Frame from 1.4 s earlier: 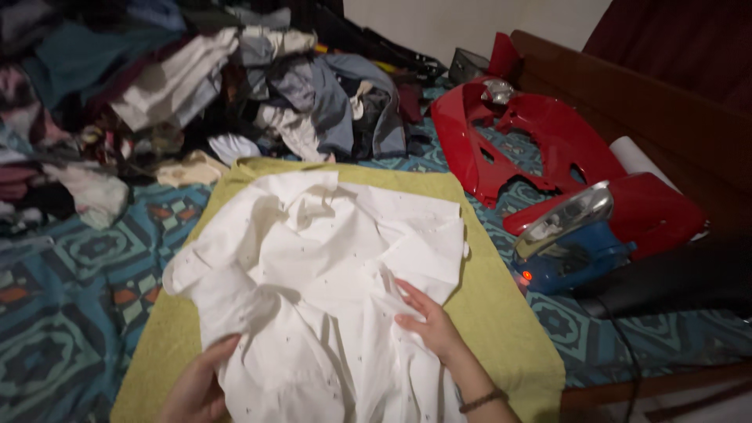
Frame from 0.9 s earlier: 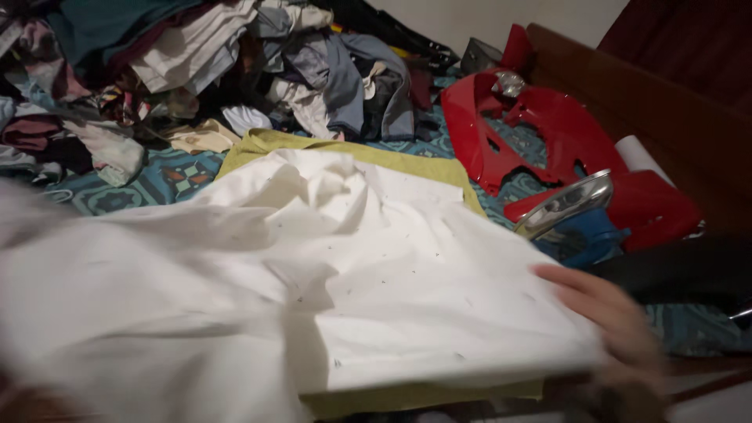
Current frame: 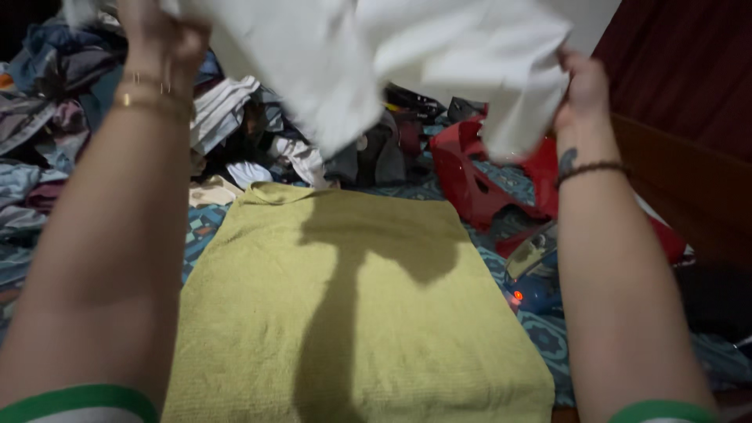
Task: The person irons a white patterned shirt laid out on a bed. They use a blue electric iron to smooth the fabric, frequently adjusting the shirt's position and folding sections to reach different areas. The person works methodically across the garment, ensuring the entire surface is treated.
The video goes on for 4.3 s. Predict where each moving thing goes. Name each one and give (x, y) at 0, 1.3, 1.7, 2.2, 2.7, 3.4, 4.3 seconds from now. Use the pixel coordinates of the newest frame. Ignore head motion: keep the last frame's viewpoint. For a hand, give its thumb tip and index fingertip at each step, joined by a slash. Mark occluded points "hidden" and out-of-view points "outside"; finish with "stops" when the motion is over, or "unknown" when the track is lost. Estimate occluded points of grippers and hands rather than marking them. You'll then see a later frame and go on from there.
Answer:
white patterned shirt: (364, 53) (321, 314) (301, 323) (330, 313) (324, 288) (322, 268) (336, 297)
left hand: (173, 38)/(195, 34) (144, 369)/(149, 378) (145, 308)/(135, 297) (216, 255)/(208, 249) (223, 276)/(210, 273) (201, 256)/(194, 251) (200, 258)/(204, 260)
right hand: (558, 55)/(537, 43) outside/(507, 400) (452, 338)/(458, 317) (448, 272)/(450, 267) (433, 230)/(441, 234) (446, 200)/(449, 195) (503, 340)/(516, 339)

